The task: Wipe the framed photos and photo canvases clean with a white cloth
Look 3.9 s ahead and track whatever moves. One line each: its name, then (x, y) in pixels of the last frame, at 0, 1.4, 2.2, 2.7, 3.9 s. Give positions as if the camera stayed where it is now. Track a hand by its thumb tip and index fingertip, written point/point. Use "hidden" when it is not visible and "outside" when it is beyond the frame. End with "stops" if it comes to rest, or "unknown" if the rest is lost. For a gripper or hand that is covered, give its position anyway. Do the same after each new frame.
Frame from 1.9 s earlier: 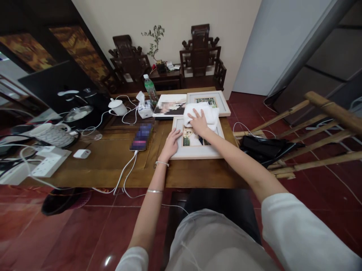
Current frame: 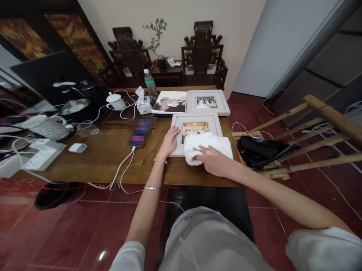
white cloth: (207, 148) (209, 122) (202, 145) (203, 120) (193, 133)
left hand: (174, 138)/(182, 131) (174, 138)/(182, 131) (177, 135)/(181, 129) (177, 135)/(181, 129) (175, 129)/(178, 124)
right hand: (207, 159)/(195, 158) (204, 133)/(195, 128) (195, 157)/(188, 155) (196, 131)/(189, 127) (186, 145)/(179, 144)

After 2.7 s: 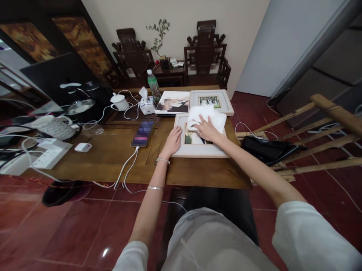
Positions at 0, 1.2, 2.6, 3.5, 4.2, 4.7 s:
white cloth: (206, 120) (197, 134) (235, 139) (229, 142) (194, 116) (227, 117)
right hand: (199, 132)/(192, 127) (190, 146)/(182, 144) (229, 152)/(222, 150) (224, 157)/(216, 153) (188, 125)/(181, 122) (223, 125)/(215, 124)

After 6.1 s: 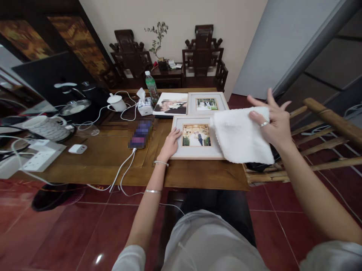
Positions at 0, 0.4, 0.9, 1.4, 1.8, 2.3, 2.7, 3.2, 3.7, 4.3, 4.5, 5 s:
white cloth: (243, 135) (257, 118) (222, 133) (216, 130) (211, 146) (213, 121) (211, 154) (211, 119) (207, 149) (204, 124) (205, 142) (194, 128)
left hand: (175, 141)/(184, 133) (175, 141)/(184, 133) (174, 140)/(183, 133) (174, 140)/(183, 133) (176, 139)/(182, 132) (175, 138)/(182, 133) (176, 138)/(183, 132) (177, 137)/(182, 132) (178, 137)/(182, 131) (177, 137)/(183, 131) (178, 136)/(182, 131) (178, 131)/(178, 125)
right hand: (252, 111)/(245, 115) (250, 115)/(254, 114) (222, 142)/(209, 137) (213, 141)/(202, 139) (211, 158)/(195, 153) (209, 132)/(199, 129) (209, 165)/(194, 165) (207, 129)/(197, 125) (204, 160)/(188, 159) (200, 134)/(190, 132) (201, 152)/(187, 152) (183, 137)/(180, 137)

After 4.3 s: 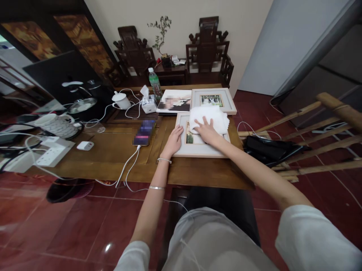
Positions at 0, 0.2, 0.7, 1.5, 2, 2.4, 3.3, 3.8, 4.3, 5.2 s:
white cloth: (209, 121) (209, 140) (198, 125) (211, 140) (207, 141) (233, 142) (196, 114) (233, 115) (236, 140) (224, 142)
left hand: (180, 135)/(186, 129) (182, 134)/(186, 128) (182, 129)/(182, 122) (181, 134)/(186, 127) (178, 136)/(188, 128) stops
right hand: (204, 132)/(194, 129) (205, 150)/(191, 150) (187, 135)/(184, 134) (206, 152)/(197, 153) (201, 153)/(192, 153) (222, 153)/(215, 155) (188, 124)/(186, 124) (226, 122)/(220, 123) (233, 153)/(222, 154) (217, 152)/(211, 153)

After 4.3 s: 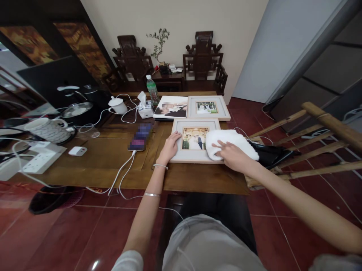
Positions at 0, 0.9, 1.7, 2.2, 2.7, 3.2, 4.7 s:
white cloth: (230, 145) (219, 147) (213, 132) (211, 139) (210, 133) (205, 141) (190, 118)
right hand: (227, 158)/(217, 159) (212, 157)/(206, 158) (207, 142)/(200, 141) (209, 151)/(197, 148) (206, 145)/(197, 143) (200, 152)/(190, 148) (184, 128)/(178, 124)

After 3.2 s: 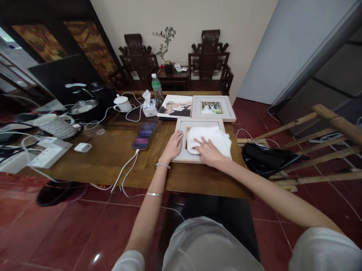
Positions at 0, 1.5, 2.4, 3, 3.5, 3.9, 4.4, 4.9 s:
white cloth: (209, 142) (194, 118) (233, 131) (233, 135) (238, 154) (203, 151) (230, 152) (194, 148)
left hand: (182, 140)/(186, 134) (180, 140)/(187, 136) (177, 142)/(187, 138) (177, 142)/(187, 137) (177, 142)/(187, 136) (177, 141)/(185, 136) (178, 142)/(187, 136) (177, 133)/(183, 130)
right hand: (204, 153)/(193, 149) (188, 128)/(182, 124) (230, 142)/(220, 141) (229, 144)/(219, 142) (232, 167)/(221, 162) (192, 162)/(189, 161) (220, 165)/(212, 162) (181, 161)/(179, 160)

